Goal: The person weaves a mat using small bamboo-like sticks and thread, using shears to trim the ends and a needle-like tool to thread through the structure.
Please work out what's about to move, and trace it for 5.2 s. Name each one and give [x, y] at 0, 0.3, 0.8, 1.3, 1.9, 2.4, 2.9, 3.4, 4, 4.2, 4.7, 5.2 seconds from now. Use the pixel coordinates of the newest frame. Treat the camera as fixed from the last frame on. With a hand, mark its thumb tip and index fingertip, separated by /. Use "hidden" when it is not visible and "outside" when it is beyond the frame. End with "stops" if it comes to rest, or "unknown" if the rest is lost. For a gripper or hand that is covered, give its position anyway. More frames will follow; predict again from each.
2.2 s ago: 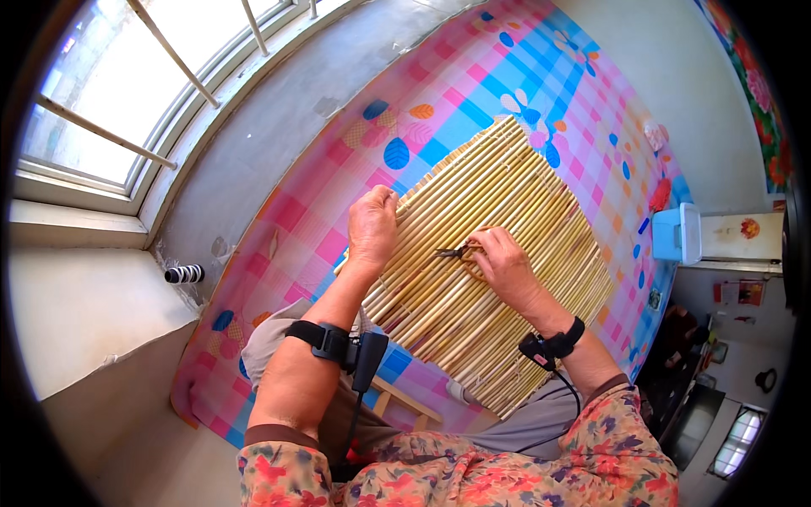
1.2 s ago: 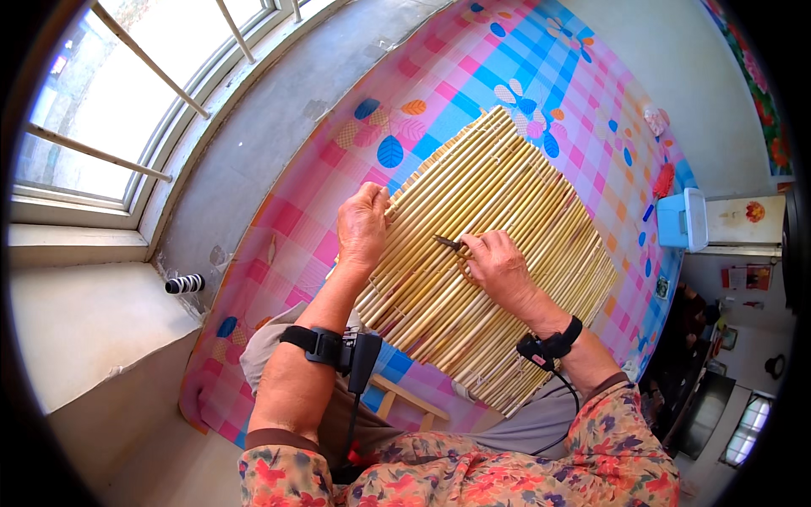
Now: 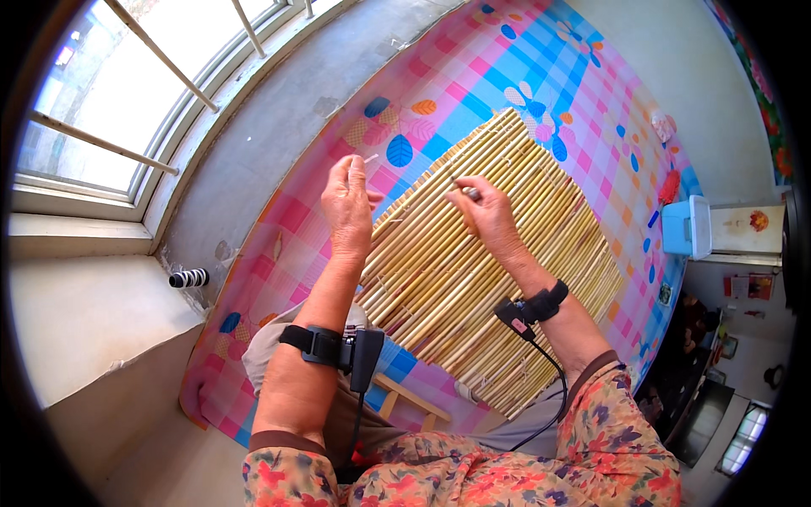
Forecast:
bamboo stick mat: [482, 260] [484, 261] [485, 261] [486, 259] [493, 262] [555, 311] hidden [582, 460] [533, 414] [535, 414] [541, 399] [540, 386]
small scissors: [465, 191] [484, 236] [473, 265] [466, 265] [510, 299] [569, 318] [598, 425] [513, 471] [530, 463] [527, 461] [518, 446] [514, 436]
left hand: [363, 161]/[361, 164] [391, 208]/[385, 201] [399, 220]/[398, 212] [402, 209]/[397, 205] [394, 230]/[381, 233] [426, 308]/[418, 282] outside [463, 481]/[488, 483] [423, 470]/[447, 467] [424, 475]/[449, 473] [455, 467]/[464, 466] [447, 464]/[456, 464]
right hand: [448, 199]/[455, 190] [480, 250]/[483, 234] [474, 277]/[475, 256] [470, 279]/[472, 257] [508, 311]/[513, 292] [558, 329]/[568, 310] [583, 430]/[608, 413] [512, 474]/[520, 468] [526, 470]/[538, 458] [524, 468]/[536, 455] [514, 456]/[523, 440] [509, 447]/[519, 431]

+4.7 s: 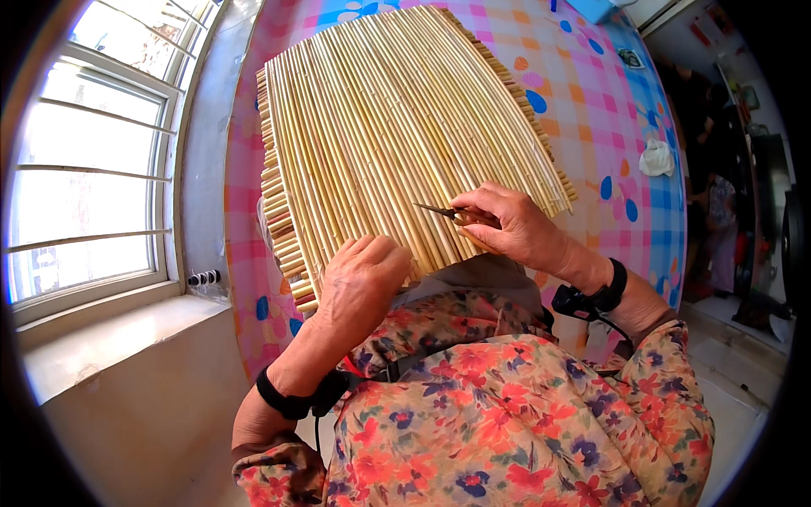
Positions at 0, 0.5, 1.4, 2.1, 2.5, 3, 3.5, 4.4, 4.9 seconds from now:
small scissors: [456, 214] [454, 210] [451, 210] [449, 210] [450, 211] [440, 236] [421, 234] [425, 240] [420, 249]
left hand: [397, 269]/[399, 261] [405, 279]/[407, 271] [399, 280]/[401, 272] [402, 277]/[400, 275] [402, 271]/[400, 265] [386, 301]/[393, 276] [389, 301]/[398, 280] [393, 293]/[399, 281] [394, 296]/[402, 280]
right hand: [465, 230]/[456, 204] [461, 227]/[455, 202] [459, 225]/[452, 201] [459, 227]/[450, 202] [458, 228]/[452, 204] [464, 239]/[443, 221] [436, 229]/[417, 227] [446, 244]/[423, 227] [434, 248]/[413, 235]

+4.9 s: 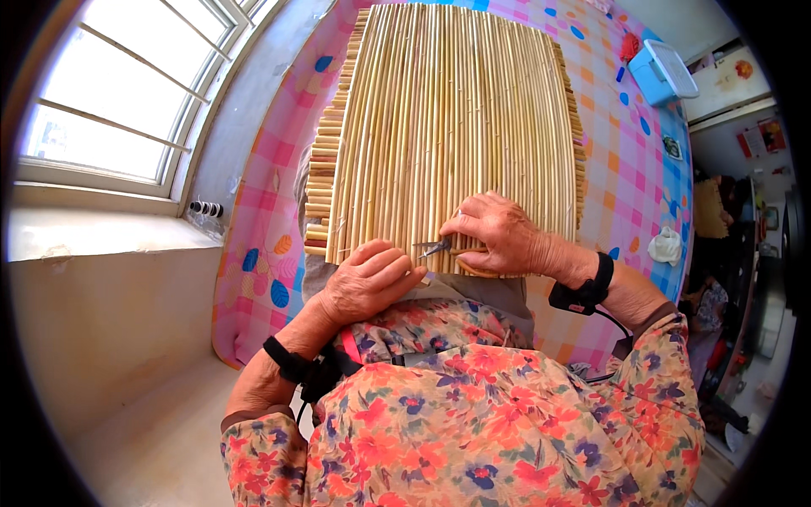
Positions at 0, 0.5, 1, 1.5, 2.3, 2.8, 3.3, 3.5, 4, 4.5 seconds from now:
small scissors: [447, 245] [486, 217] [470, 230] [450, 249] [456, 249] [458, 247] [452, 247] [451, 243] [424, 244] [424, 242]
left hand: [404, 283]/[420, 269] [414, 284]/[417, 266] [411, 267]/[416, 260] [413, 257]/[418, 253] [270, 267]/[270, 250] [382, 257]/[385, 253] [391, 264]/[392, 258] [390, 262]/[389, 257] [380, 252]/[382, 249] [390, 264]/[396, 244]
right hand: [461, 248]/[446, 228] [488, 236]/[484, 208] [476, 248]/[474, 220] [462, 264]/[457, 239] [468, 265]/[465, 239] [470, 263]/[466, 238] [466, 263]/[462, 237] [461, 261]/[460, 236] [441, 254]/[442, 244] [440, 253]/[443, 244]

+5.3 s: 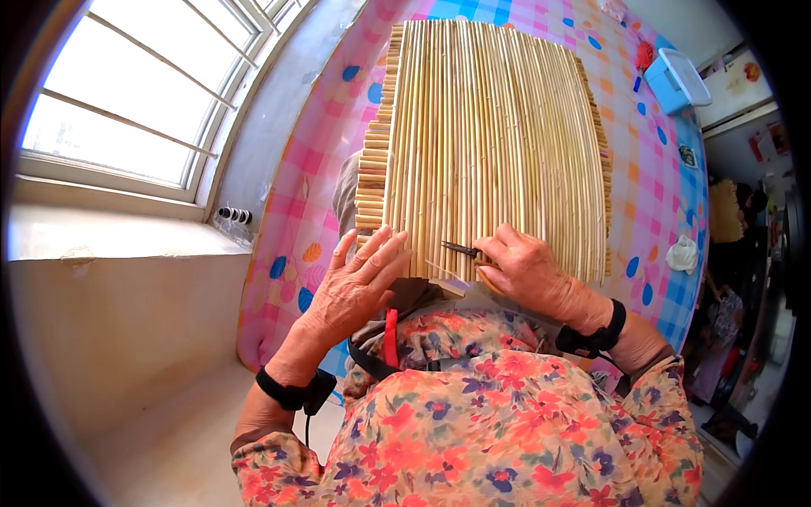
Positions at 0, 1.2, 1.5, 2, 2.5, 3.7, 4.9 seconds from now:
bamboo stick mat: [488, 152] [574, 51] [489, 3] [484, 111] [496, 133] stops
small scissors: [474, 253] [553, 242] [536, 235] [513, 187] [475, 188] [469, 214] [476, 213]
left hand: [384, 286]/[404, 251] [397, 111]/[397, 51] [322, 104]/[323, 70] [414, 167]/[413, 155] [408, 172]/[444, 180] [435, 180]/[448, 188] [447, 179]/[458, 190]
right hand: [486, 268]/[484, 247] [543, 257]/[555, 227] [534, 247]/[541, 219] [516, 203]/[515, 178] [478, 200]/[475, 179] [476, 231]/[476, 204] [488, 222]/[490, 212]

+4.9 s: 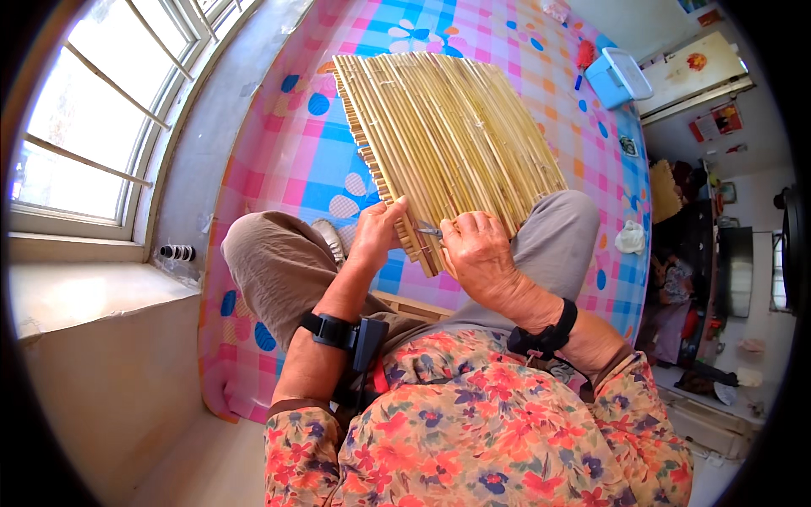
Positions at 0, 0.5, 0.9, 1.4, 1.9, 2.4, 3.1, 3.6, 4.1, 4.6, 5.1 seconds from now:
small scissors: [437, 233] [453, 234] [455, 234] [453, 233] [453, 234] [459, 236] [462, 233] stops
left hand: [402, 198]/[412, 207] [415, 196]/[424, 201] stops
right hand: [450, 242]/[451, 231] [461, 254]/[462, 225] [462, 252]/[466, 229] [460, 250]/[463, 225] [455, 250]/[456, 226] [463, 253]/[464, 229] [467, 251]/[470, 225] [460, 251]/[463, 225] [468, 247]/[468, 221] [471, 239]/[469, 219] [467, 244]/[466, 219]

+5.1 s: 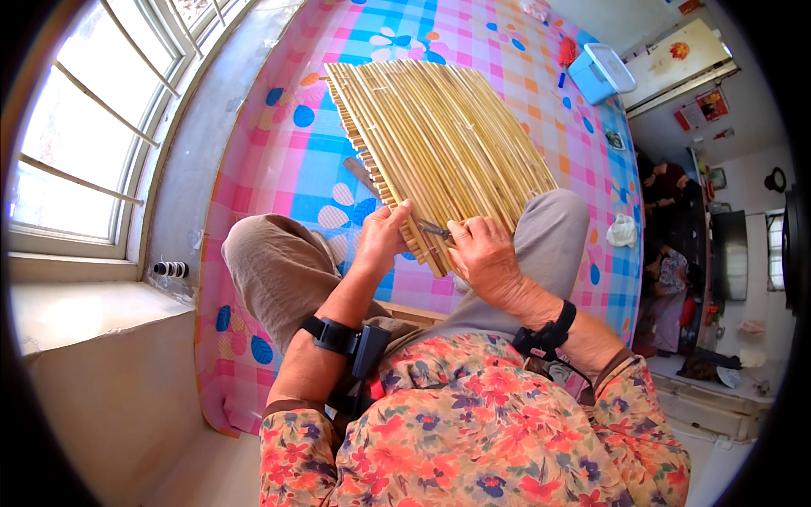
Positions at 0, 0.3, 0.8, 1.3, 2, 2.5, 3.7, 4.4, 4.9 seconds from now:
bamboo stick mat: [441, 152] [441, 152] [442, 152] [441, 152] [441, 153] [441, 152] [461, 145] [484, 147] [516, 131]
small scissors: [445, 233] [443, 237] [444, 239] [452, 235] [444, 239] [437, 238] [502, 227] [505, 231] [579, 210]
left hand: [404, 200]/[414, 206] [402, 201]/[413, 206] [402, 201]/[413, 206] [399, 203]/[410, 206] [400, 203]/[411, 208] [398, 201]/[407, 205] [428, 166]/[434, 172] [392, 172]/[428, 119] [479, 132]/[504, 118]
right hand: [455, 248]/[453, 223] [447, 256]/[449, 230] [448, 258]/[447, 233] [459, 252]/[459, 225] [451, 254]/[449, 227] [441, 254]/[439, 231] [499, 244]/[513, 207] [505, 233]/[509, 217] [564, 214]/[590, 190]

